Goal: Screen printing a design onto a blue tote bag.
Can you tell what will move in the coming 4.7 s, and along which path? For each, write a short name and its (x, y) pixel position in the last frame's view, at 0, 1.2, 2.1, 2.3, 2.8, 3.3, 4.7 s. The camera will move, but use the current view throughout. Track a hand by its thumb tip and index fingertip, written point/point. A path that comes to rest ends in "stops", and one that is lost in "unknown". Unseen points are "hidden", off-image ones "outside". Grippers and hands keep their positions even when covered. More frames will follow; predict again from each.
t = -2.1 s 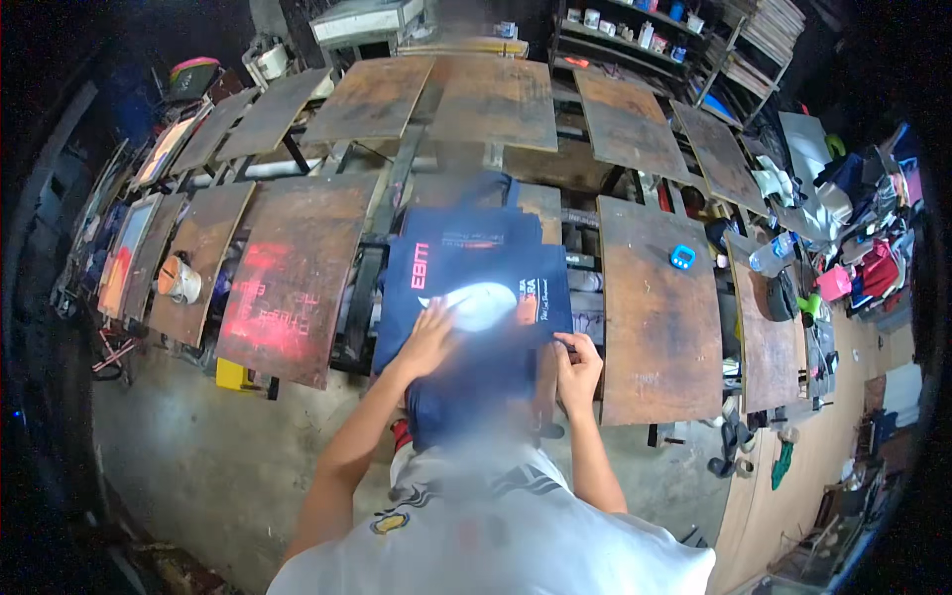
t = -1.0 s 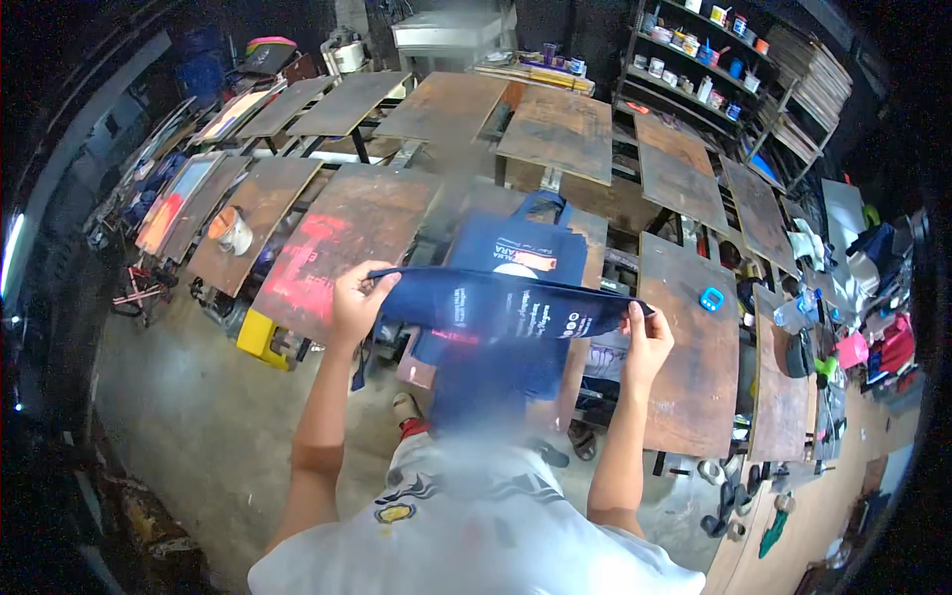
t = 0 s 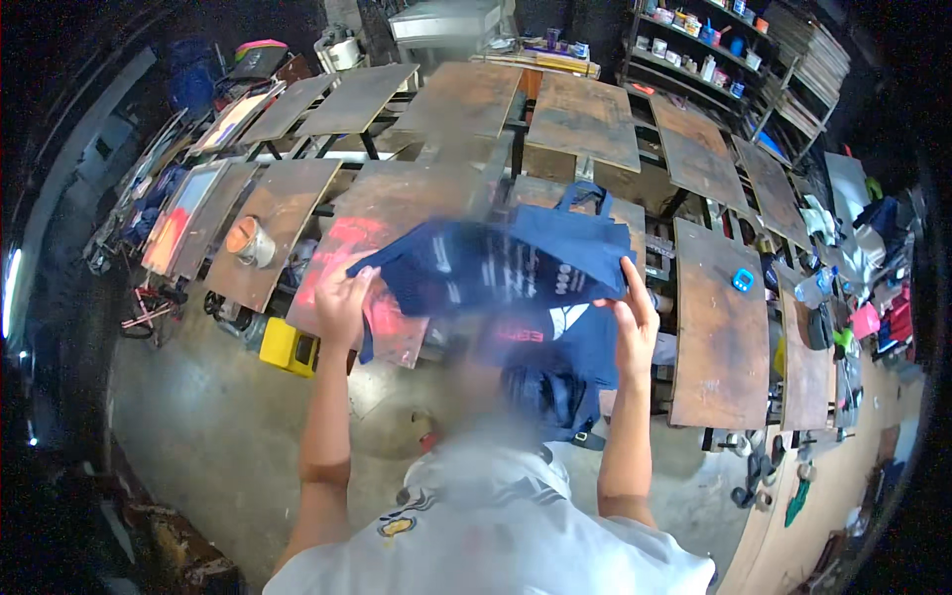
blue tote bag with white teardrop logo: (491, 271) (377, 302) (372, 279) (368, 281) (358, 259) (362, 267) (360, 287)
left hand: (364, 269)/(372, 263) (324, 296)/(318, 270) (318, 292)/(316, 289) (317, 291)/(315, 291) (320, 224)/(324, 222) (326, 294)/(329, 296) (306, 318)/(305, 309)
right hand: (611, 300)/(621, 262) (441, 336)/(432, 307) (423, 331)/(430, 314) (429, 333)/(437, 320) (411, 340)/(423, 333) (398, 308)/(404, 301) (421, 353)/(427, 350)

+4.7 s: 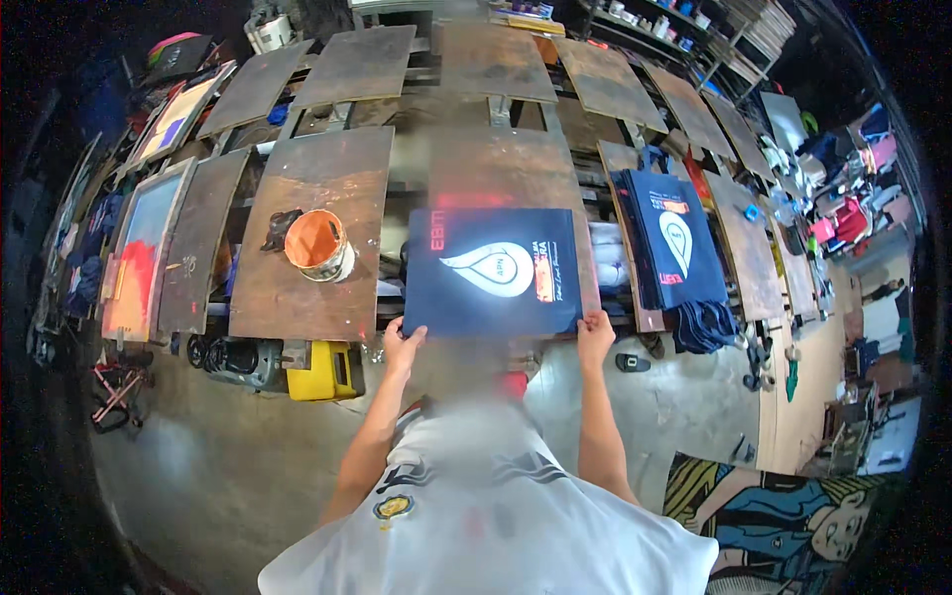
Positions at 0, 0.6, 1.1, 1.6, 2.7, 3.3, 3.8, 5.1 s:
left hand: (424, 328)/(411, 317) (420, 328)/(410, 322) (417, 330)/(408, 329) (420, 331)/(414, 331) (423, 331)/(416, 329) (423, 333)/(416, 332) (460, 315)/(439, 288) (470, 303)/(445, 277)
right hand: (580, 321)/(589, 316) (579, 323)/(586, 319) (578, 324)/(584, 320) (578, 325)/(585, 320) (580, 325)/(587, 320) (579, 326)/(586, 321) (577, 328)/(585, 322) (463, 264)/(454, 233)

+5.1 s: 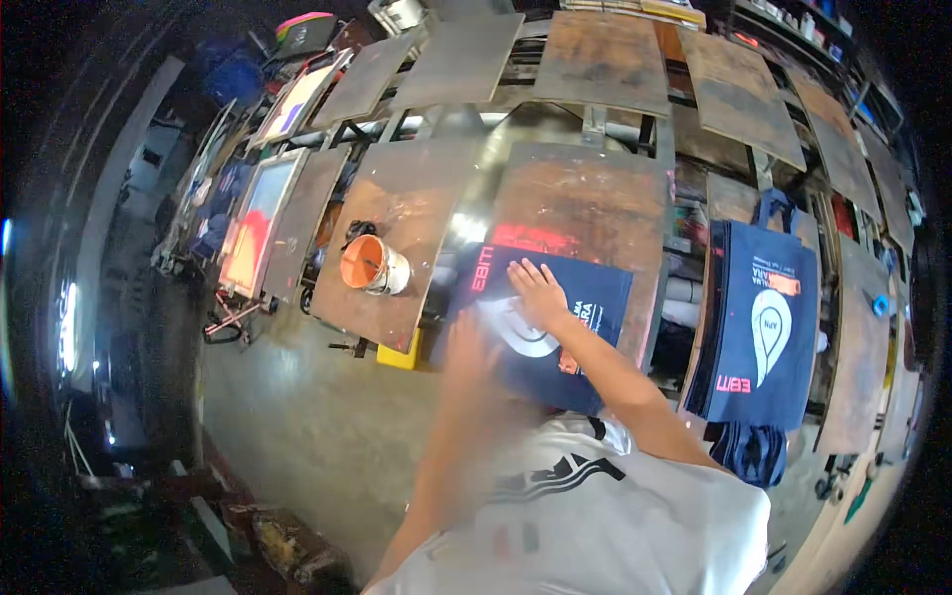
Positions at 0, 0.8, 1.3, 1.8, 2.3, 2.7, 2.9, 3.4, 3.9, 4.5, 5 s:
left hand: (500, 347)/(482, 315) (496, 346)/(480, 317) (494, 345)/(479, 315) (540, 353)/(528, 321) (484, 332)/(456, 311) (488, 335)/(459, 312) (491, 339)/(463, 314) (506, 351)/(471, 311) (503, 352)/(470, 313) (546, 370)/(554, 307) (533, 366)/(563, 298)
right hand: (511, 302)/(509, 269) (578, 292)/(585, 263) (571, 357)/(591, 324) (566, 356)/(591, 323) (564, 359)/(587, 323) (495, 367)/(501, 331) (495, 335)/(497, 304) (493, 311)/(496, 279) (517, 330)/(529, 300) (587, 395)/(609, 332) (578, 401)/(597, 328)

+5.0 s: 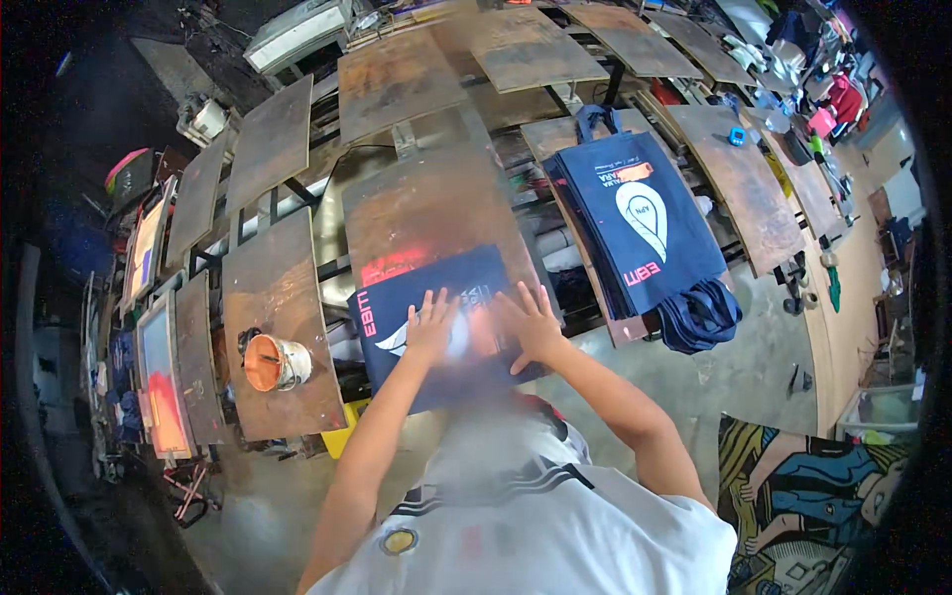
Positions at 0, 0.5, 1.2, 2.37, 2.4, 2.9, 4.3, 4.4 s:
left hand: (462, 371)/(453, 298) (423, 291)/(413, 262) (484, 294)/(481, 262) (430, 341)/(412, 324) (453, 342)/(438, 322) (428, 345)/(405, 325) (395, 389)/(395, 386) (392, 391)/(393, 386)

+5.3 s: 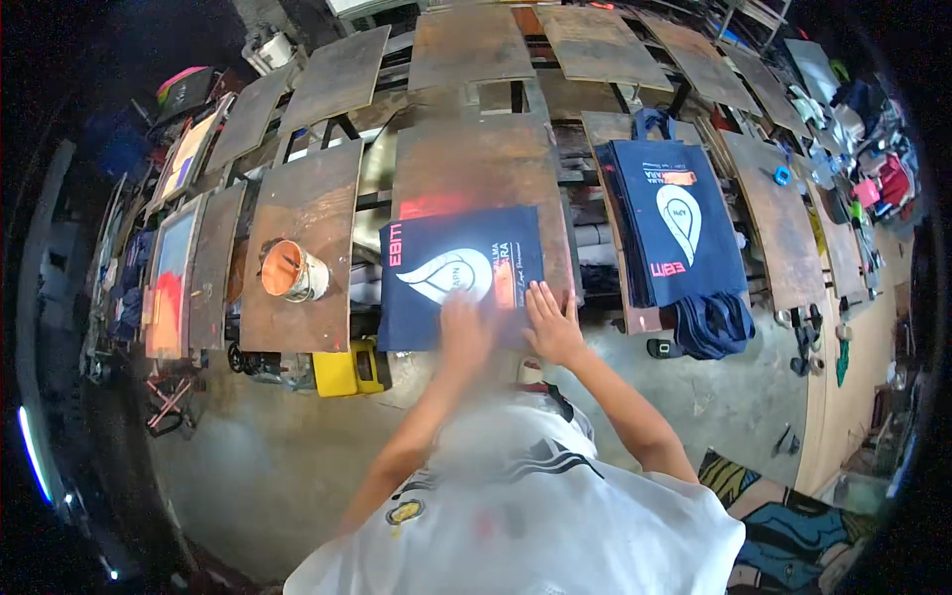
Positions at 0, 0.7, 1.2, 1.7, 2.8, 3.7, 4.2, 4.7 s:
left hand: (488, 314)/(469, 292) (373, 299)/(374, 313) (379, 305)/(377, 308) (391, 304)/(389, 306) (423, 273)/(425, 270) (411, 268)/(395, 264) (387, 312)/(376, 315) (381, 321)/(380, 330)

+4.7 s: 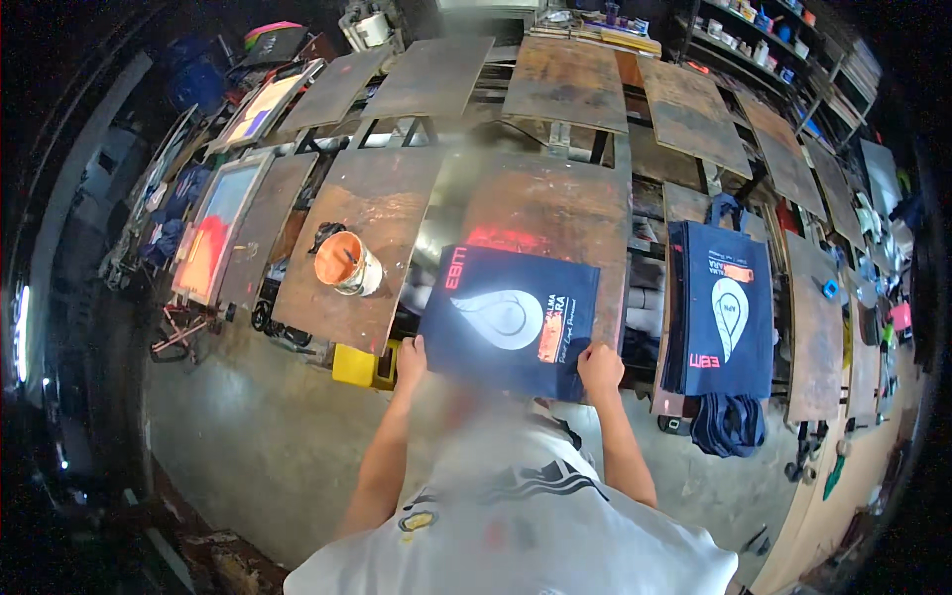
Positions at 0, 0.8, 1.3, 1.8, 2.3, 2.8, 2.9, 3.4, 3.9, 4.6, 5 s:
left hand: (420, 336)/(416, 342) (412, 332)/(410, 340) (417, 331)/(409, 326) (457, 326)/(446, 323) (466, 335)/(455, 323) (450, 334)/(445, 316) (454, 336)/(451, 317) (382, 315)/(373, 284) (235, 425)/(190, 441) (405, 332)/(404, 305) (480, 336)/(470, 305)
right hand: (586, 351)/(594, 355) (579, 349)/(589, 350) (583, 343)/(588, 351) (484, 341)/(489, 332) (484, 336)/(503, 325) (467, 331)/(490, 321) (461, 321)/(477, 309) (461, 309)/(466, 298) (461, 313)/(467, 295) (476, 318)/(480, 298) (494, 368)/(500, 333)

